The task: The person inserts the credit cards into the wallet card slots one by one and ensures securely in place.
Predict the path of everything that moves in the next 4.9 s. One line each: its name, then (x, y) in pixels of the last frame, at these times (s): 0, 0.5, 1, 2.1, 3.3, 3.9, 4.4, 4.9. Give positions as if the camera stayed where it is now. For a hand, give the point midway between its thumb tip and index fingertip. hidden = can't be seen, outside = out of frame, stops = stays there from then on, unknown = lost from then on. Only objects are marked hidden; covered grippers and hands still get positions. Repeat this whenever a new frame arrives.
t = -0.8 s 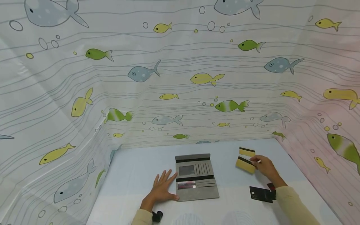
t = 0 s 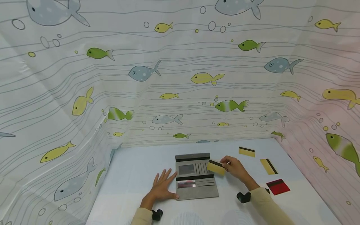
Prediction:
gold card with black stripe: (217, 167) (205, 170) (202, 172) (204, 178) stops
right hand: (219, 165) (207, 168) (205, 170) (204, 174) (205, 180) (205, 180) (205, 179) (231, 167)

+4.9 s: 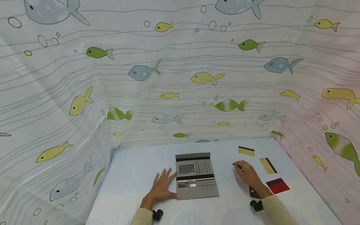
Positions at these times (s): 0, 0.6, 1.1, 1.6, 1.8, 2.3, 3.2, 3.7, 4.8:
gold card with black stripe: (268, 165) (268, 165) (268, 165) (268, 166) (267, 165) (267, 166) (266, 164) (254, 166) (220, 171)
right hand: (231, 167) (269, 167) (270, 171) (270, 172) (270, 172) (272, 173) (272, 165) (259, 166) (223, 171)

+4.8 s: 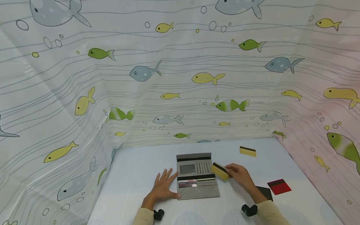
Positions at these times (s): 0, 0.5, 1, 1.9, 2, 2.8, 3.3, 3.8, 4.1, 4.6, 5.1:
gold card with black stripe: (220, 171) (211, 174) (206, 175) (206, 178) (206, 178) (206, 180) stops
right hand: (224, 171) (214, 173) (209, 174) (207, 173) (207, 174) (207, 175) (207, 176) (207, 178) (207, 179) stops

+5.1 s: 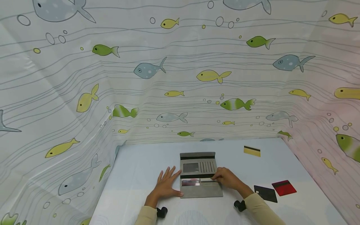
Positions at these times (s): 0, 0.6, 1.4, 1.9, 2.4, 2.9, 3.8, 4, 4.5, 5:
black chip card: (265, 194) (265, 194) (265, 194) (265, 194) (265, 194) (265, 194) (265, 194) (263, 189) (248, 181) (235, 178)
right hand: (211, 181) (210, 182) (212, 181) (235, 175) (257, 186) (264, 195) (267, 190) (265, 188) (252, 180) (238, 176)

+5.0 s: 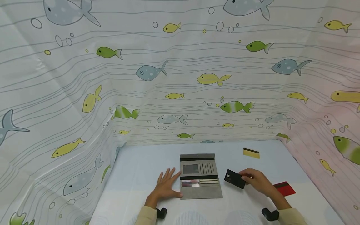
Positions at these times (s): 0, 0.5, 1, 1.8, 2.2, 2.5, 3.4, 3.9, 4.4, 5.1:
black chip card: (235, 179) (224, 176) (212, 177) (209, 178) (211, 181) (210, 180) (210, 181) stops
right hand: (237, 178) (226, 174) (214, 175) (210, 176) (211, 177) (211, 177) (210, 177) (210, 178) (208, 182) (207, 190)

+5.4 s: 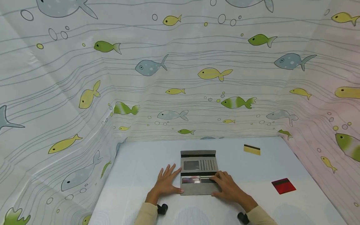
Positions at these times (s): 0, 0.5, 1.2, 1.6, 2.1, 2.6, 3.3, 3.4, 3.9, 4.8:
red card with black stripe: (283, 186) (283, 186) (283, 186) (283, 186) (283, 186) (283, 187) (284, 187) (284, 186) (274, 179) (234, 166)
right hand: (207, 188) (207, 189) (208, 188) (236, 177) unknown

